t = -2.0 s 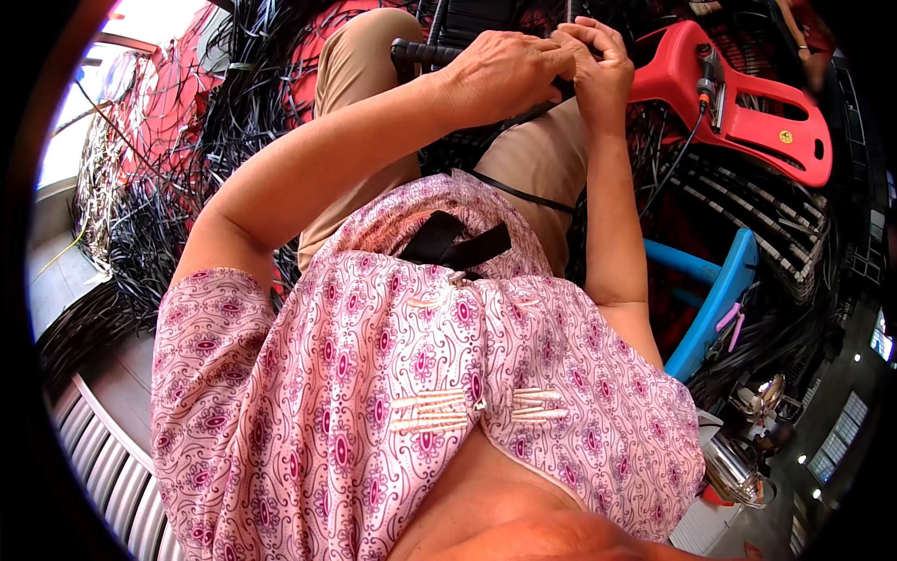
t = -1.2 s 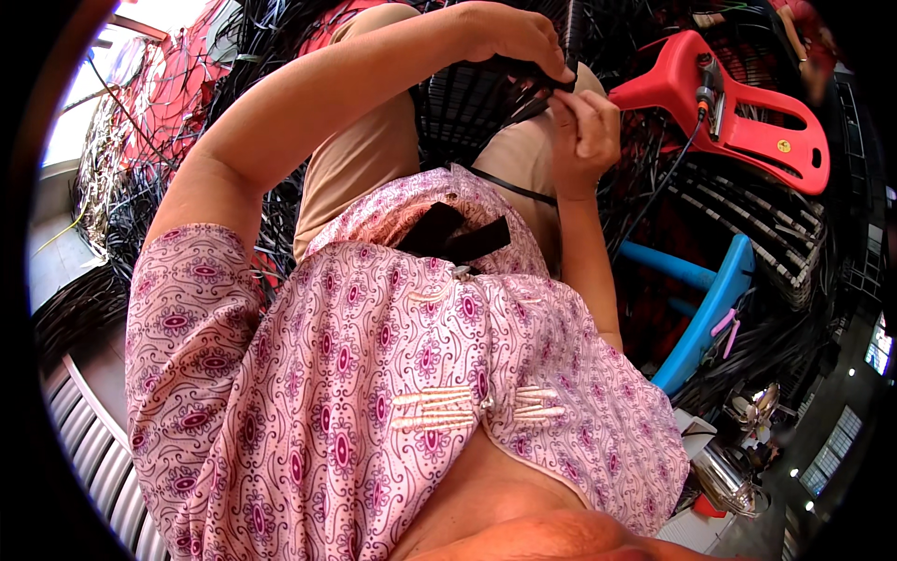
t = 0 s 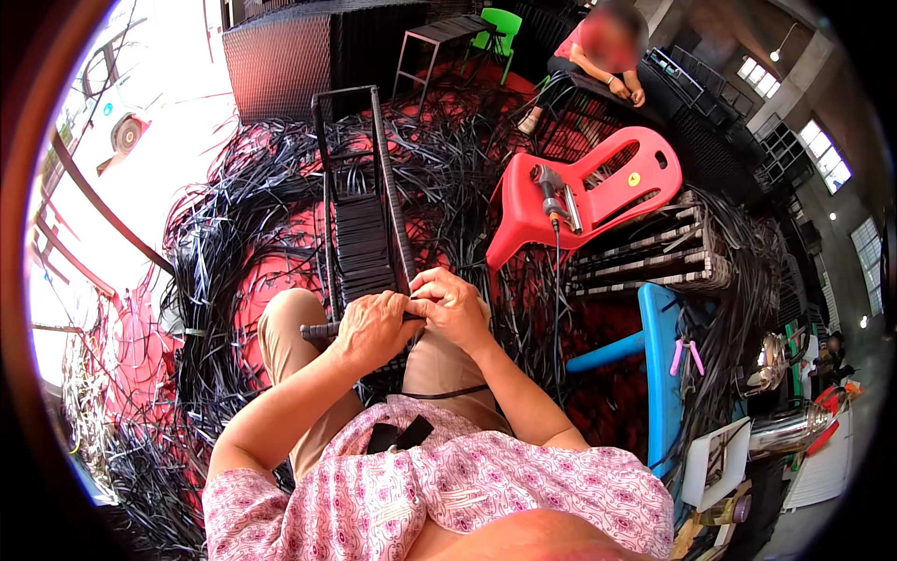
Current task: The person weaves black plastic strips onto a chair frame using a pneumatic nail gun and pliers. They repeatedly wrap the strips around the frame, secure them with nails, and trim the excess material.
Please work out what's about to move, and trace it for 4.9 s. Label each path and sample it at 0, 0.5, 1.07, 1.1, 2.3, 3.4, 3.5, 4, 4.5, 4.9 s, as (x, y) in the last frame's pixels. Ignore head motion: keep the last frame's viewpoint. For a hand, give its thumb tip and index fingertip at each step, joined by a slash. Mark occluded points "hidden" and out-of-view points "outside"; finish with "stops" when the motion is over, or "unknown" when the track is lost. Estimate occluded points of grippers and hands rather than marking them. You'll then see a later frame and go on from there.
black woven chair frame: (364, 252) (363, 239) (340, 266) (342, 263) (366, 247) (371, 292) stops
gray pneumatic nail gun: (555, 195) (555, 195) (555, 195) (555, 195) (557, 187) (593, 281) (573, 303) (506, 333) (498, 336) (480, 348)
black plastic strip: (413, 316) (416, 315) (367, 249) (369, 244) (413, 253) (432, 254) stops
left hand: (422, 326)/(406, 309) (419, 311)/(408, 314) (370, 259)/(363, 265) (368, 250)/(361, 258) (410, 253)/(400, 266) (432, 238)/(423, 248) (430, 246)/(423, 258) stops
right hand: (407, 306)/(414, 298) (414, 290)/(424, 275) (596, 337)/(611, 328) (614, 337)/(630, 330) (539, 201)/(561, 192) (563, 317)/(571, 302) (534, 355)/(543, 337) (489, 363)/(500, 327) (478, 376)/(491, 324) (476, 375)/(487, 326)

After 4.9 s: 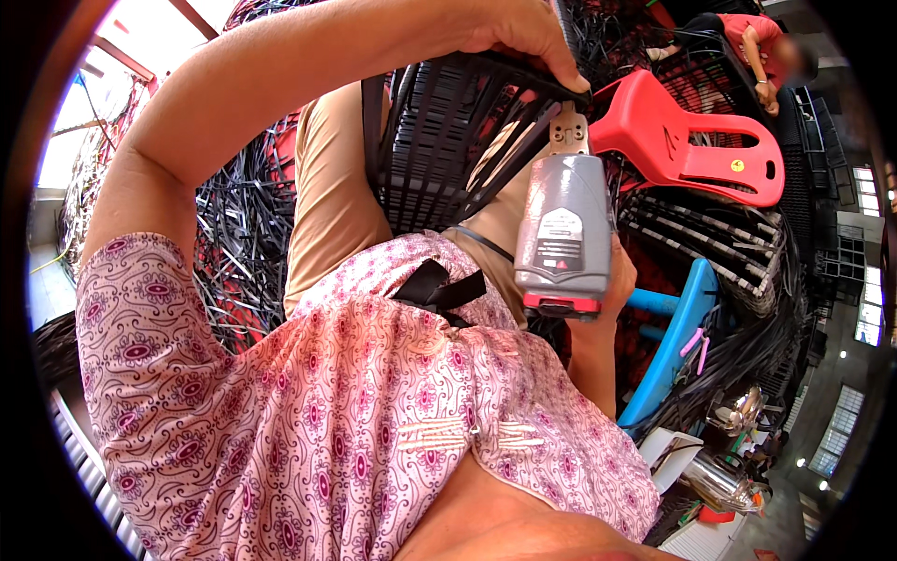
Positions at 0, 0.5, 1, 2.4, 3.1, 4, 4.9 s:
black woven chair frame: (448, 119) (450, 119) (449, 122) (453, 89) (453, 89) (453, 89) (464, 108)
gray pneumatic nail gun: (565, 224) (564, 220) (659, 225) (663, 132) stops
pink-handled pliers: (698, 345) (698, 345) (698, 345) (698, 345) (721, 351) (589, 227) (541, 180)
black plastic strip: (577, 98) (575, 96) (575, 99) hidden hidden hidden (482, 185)
left hand: (581, 93)/(560, 95) (581, 91)/(560, 92) (578, 92)/(543, 105) (494, 178)/(508, 160) (481, 276)/(490, 267) (532, 205)/(543, 161) (441, 150)/(431, 103)
right hand: (552, 251)/(594, 206) (560, 253)/(601, 202) (605, 253)/(626, 241) (656, 194)/(676, 193) (719, 354)/(725, 359) (575, 291)/(562, 202) (540, 202)/(561, 151)

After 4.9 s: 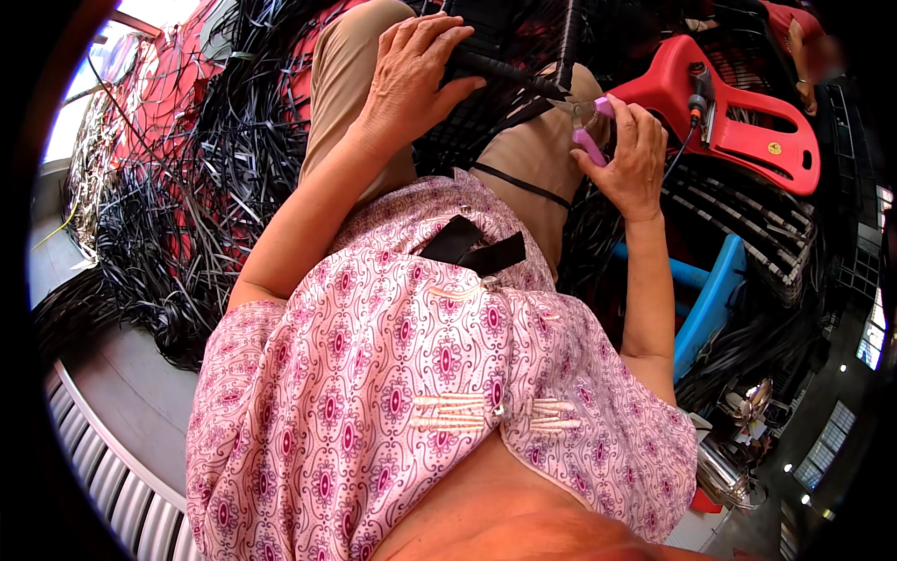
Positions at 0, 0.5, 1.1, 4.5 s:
black woven chair frame: (498, 49) (497, 46) (492, 19) hidden
pink-handled pliers: (589, 122) (587, 117) (748, 246) (732, 312)
black plastic strip: (523, 184) (523, 184) (523, 184) (498, 158)
left hand: (478, 79)/(470, 26) (476, 78)/(469, 34) (541, 99)/(521, 66) unknown
right hand: (582, 148)/(611, 95) (599, 129)/(610, 89) (709, 223)/(755, 253) (471, 77)/(461, 86)

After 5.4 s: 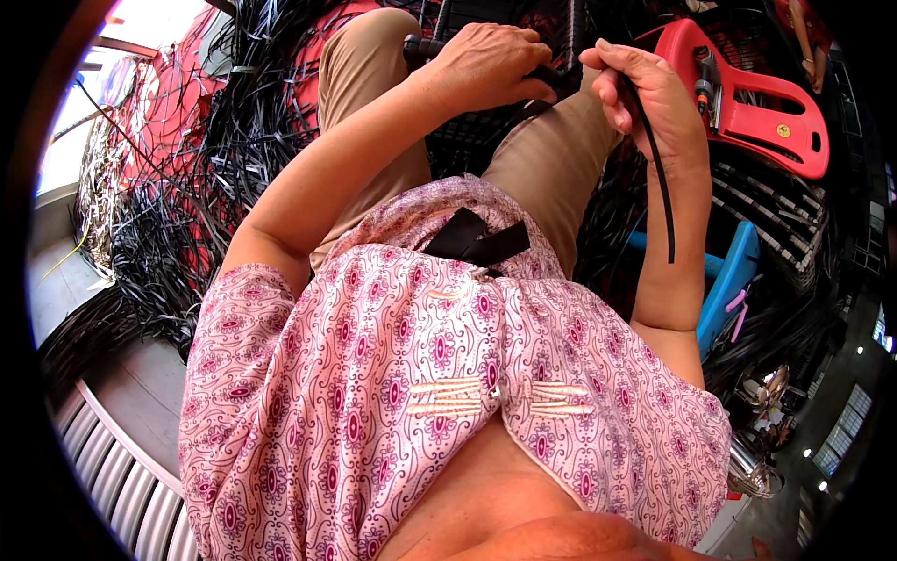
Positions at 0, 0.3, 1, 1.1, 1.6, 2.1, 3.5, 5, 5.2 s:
black plastic strip: (656, 157) (654, 159) (573, 41) (571, 44) (572, 44) (599, 153) (554, 146) (546, 131) (540, 124)
left hand: (552, 94)/(540, 60) (556, 95)/(543, 64) (553, 94)/(535, 66) (552, 94)/(533, 66) (552, 97)/(534, 64) (553, 158)/(557, 147) (555, 116)/(532, 123) (555, 112)/(539, 115) (546, 107)/(532, 109)
right hand: (602, 39)/(580, 58) (602, 42)/(581, 63) (609, 17)/(590, 13) (597, 12)/(582, 7) outside (712, 95)/(674, 79) (551, 139)/(563, 125) (541, 135)/(550, 120) (549, 128)/(551, 114)

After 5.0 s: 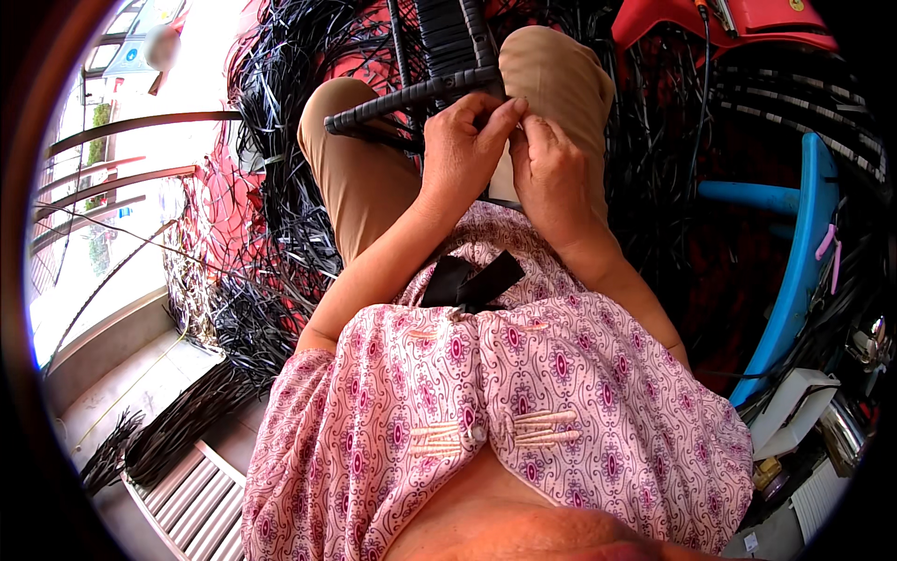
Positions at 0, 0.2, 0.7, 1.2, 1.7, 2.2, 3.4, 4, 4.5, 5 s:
black woven chair frame: (446, 45) (446, 45) (446, 45) (446, 45) (446, 45) (446, 45) (462, 106) (484, 118) (478, 109) (470, 122)
black plastic strip: (519, 126) (509, 122) (518, 90) (514, 91) (510, 78) (522, 133) (489, 59) (504, 62) stops
left hand: (515, 102)/(507, 112) (505, 101)/(498, 109) (510, 98)/(496, 104) (514, 107)/(495, 109) (509, 100)/(496, 103) (504, 94)/(499, 100) (483, 34)/(467, 54) (488, 32)/(474, 49) (493, 31)/(476, 51) (498, 29)/(473, 49)
right hand: (516, 133)/(519, 113) (515, 124)/(513, 107) (509, 60)/(500, 77) (514, 68)/(506, 67) (514, 53)/(505, 55) (473, 18)/(474, 24) outside (499, 86)/(512, 73) (501, 88)/(510, 77) (491, 101)/(512, 85)

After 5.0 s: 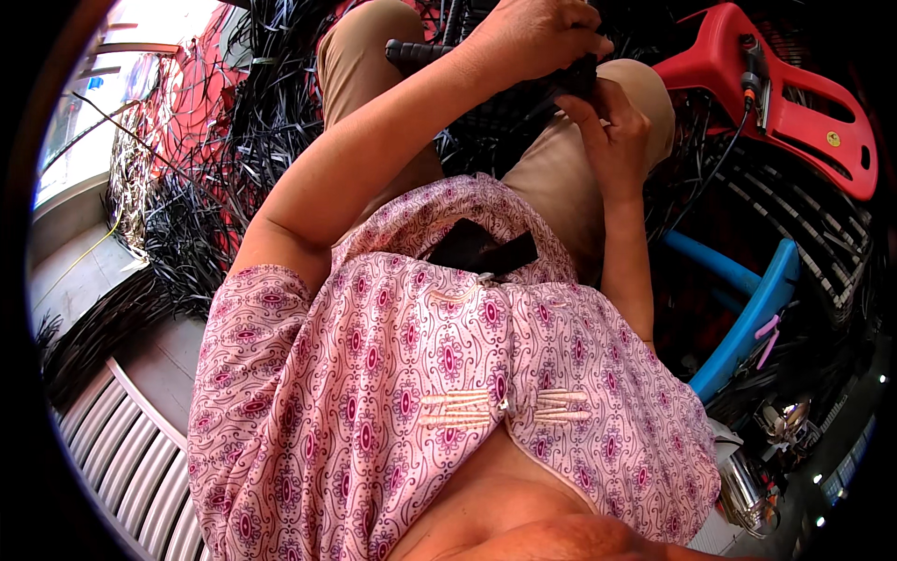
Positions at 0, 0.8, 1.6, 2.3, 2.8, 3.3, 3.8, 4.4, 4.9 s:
black woven chair frame: (498, 98) (468, 22) (494, 44) outside (525, 12) (523, 68) (541, 70) (545, 76) (549, 78)
gray pneumatic nail gun: hidden hidden hidden (753, 69) (781, 86) (777, 180) (698, 166) (710, 163) (714, 157)
black plastic strip: (586, 73) (554, 3) (592, 8) outside outside hidden hidden hidden hidden
left hand: (605, 43)/(569, 44) (541, 39)/(524, 45) (583, 45)/(582, 48) (587, 63)/(601, 51) (599, 62)/(612, 36) (623, 19)/(612, 25) (638, 13)/(626, 8) (640, 18)/(628, 14) (643, 22)/(630, 16)
right hand: (556, 98)/(579, 91) (517, 90)/(524, 93) (789, 304)/(794, 313) (735, 68)/(758, 77) (772, 79)/(781, 71) (755, 217)/(756, 167) (654, 209)/(667, 174) (659, 198)/(673, 176) (664, 186)/(674, 150)

